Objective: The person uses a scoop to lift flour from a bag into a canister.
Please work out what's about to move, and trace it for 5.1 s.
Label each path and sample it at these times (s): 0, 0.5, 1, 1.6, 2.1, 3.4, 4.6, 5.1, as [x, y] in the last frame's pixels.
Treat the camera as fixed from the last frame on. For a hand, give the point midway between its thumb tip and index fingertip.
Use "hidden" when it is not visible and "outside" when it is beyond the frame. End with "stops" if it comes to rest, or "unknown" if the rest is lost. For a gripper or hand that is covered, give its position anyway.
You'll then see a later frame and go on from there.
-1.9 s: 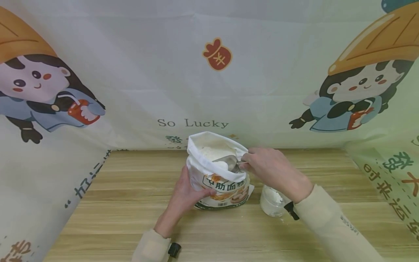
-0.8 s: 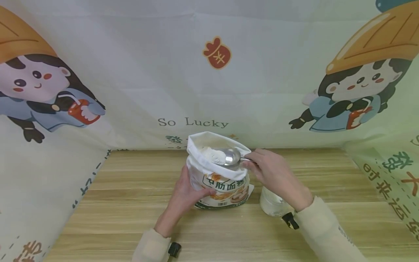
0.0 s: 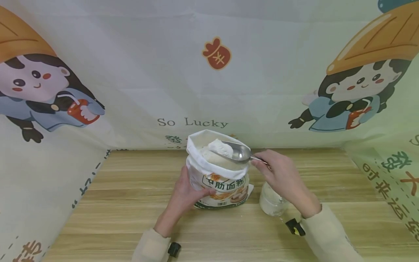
metal scoop: [241, 154] [246, 156] [248, 157] [257, 157] [269, 158] [302, 178] [306, 193] [302, 189]
right hand: [244, 158] [249, 162] [252, 162] [260, 162] [272, 164] [301, 183] [306, 193] [304, 190]

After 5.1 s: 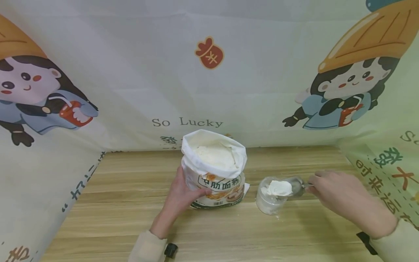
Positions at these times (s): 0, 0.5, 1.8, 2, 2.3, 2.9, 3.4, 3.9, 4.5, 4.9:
metal scoop: [297, 187] [294, 186] [281, 161] [272, 158] [259, 156] [250, 158] [247, 158] [243, 160] [236, 159] [230, 161]
right hand: [299, 187] [297, 186] [285, 167] [278, 162] [267, 159] [257, 160] [252, 162] [247, 161] [239, 160] [234, 161]

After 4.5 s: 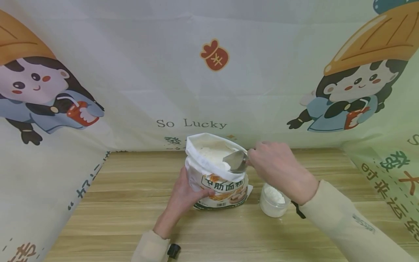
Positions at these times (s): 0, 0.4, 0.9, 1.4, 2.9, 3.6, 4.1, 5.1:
metal scoop: [240, 161] [234, 162] [230, 162] [228, 163] [235, 156] [245, 155] [251, 157] [267, 158]
right hand: [243, 161] [237, 162] [234, 163] [232, 164] [239, 160] [250, 160] [254, 161] [269, 163]

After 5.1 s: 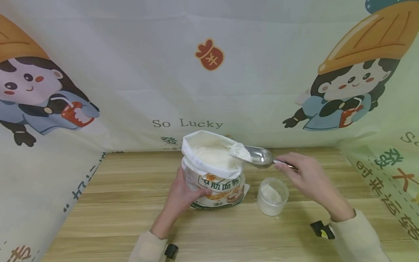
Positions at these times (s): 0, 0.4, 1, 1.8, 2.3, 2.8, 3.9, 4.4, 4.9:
metal scoop: [263, 157] [277, 161] [294, 172] [306, 188] [306, 192] [304, 191] [299, 186] [301, 176] [279, 163]
right hand: [265, 162] [278, 164] [294, 175] [304, 189] [303, 191] [303, 191] [302, 186] [303, 179] [284, 169]

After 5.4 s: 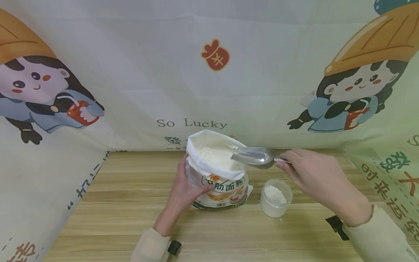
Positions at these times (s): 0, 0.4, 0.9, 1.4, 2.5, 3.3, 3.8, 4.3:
metal scoop: [263, 158] [255, 156] [249, 157] [246, 159] [234, 160] stops
right hand: [268, 162] [264, 159] [255, 162] [255, 161] [242, 159] [233, 160] [235, 162] [238, 161]

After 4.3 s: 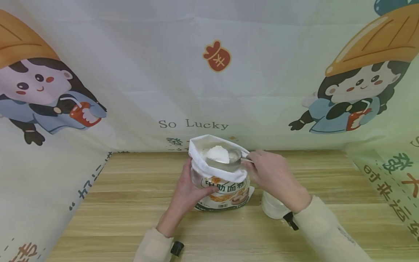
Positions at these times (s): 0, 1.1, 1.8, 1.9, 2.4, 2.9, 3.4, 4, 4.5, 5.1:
metal scoop: [233, 159] [246, 157] [263, 157] [266, 158] [284, 164] [301, 177] [311, 188] [309, 195] [308, 195] [304, 192]
right hand: [240, 162] [250, 163] [267, 164] [269, 165] [285, 171] [301, 183] [310, 192] [309, 196] [310, 195] [306, 192]

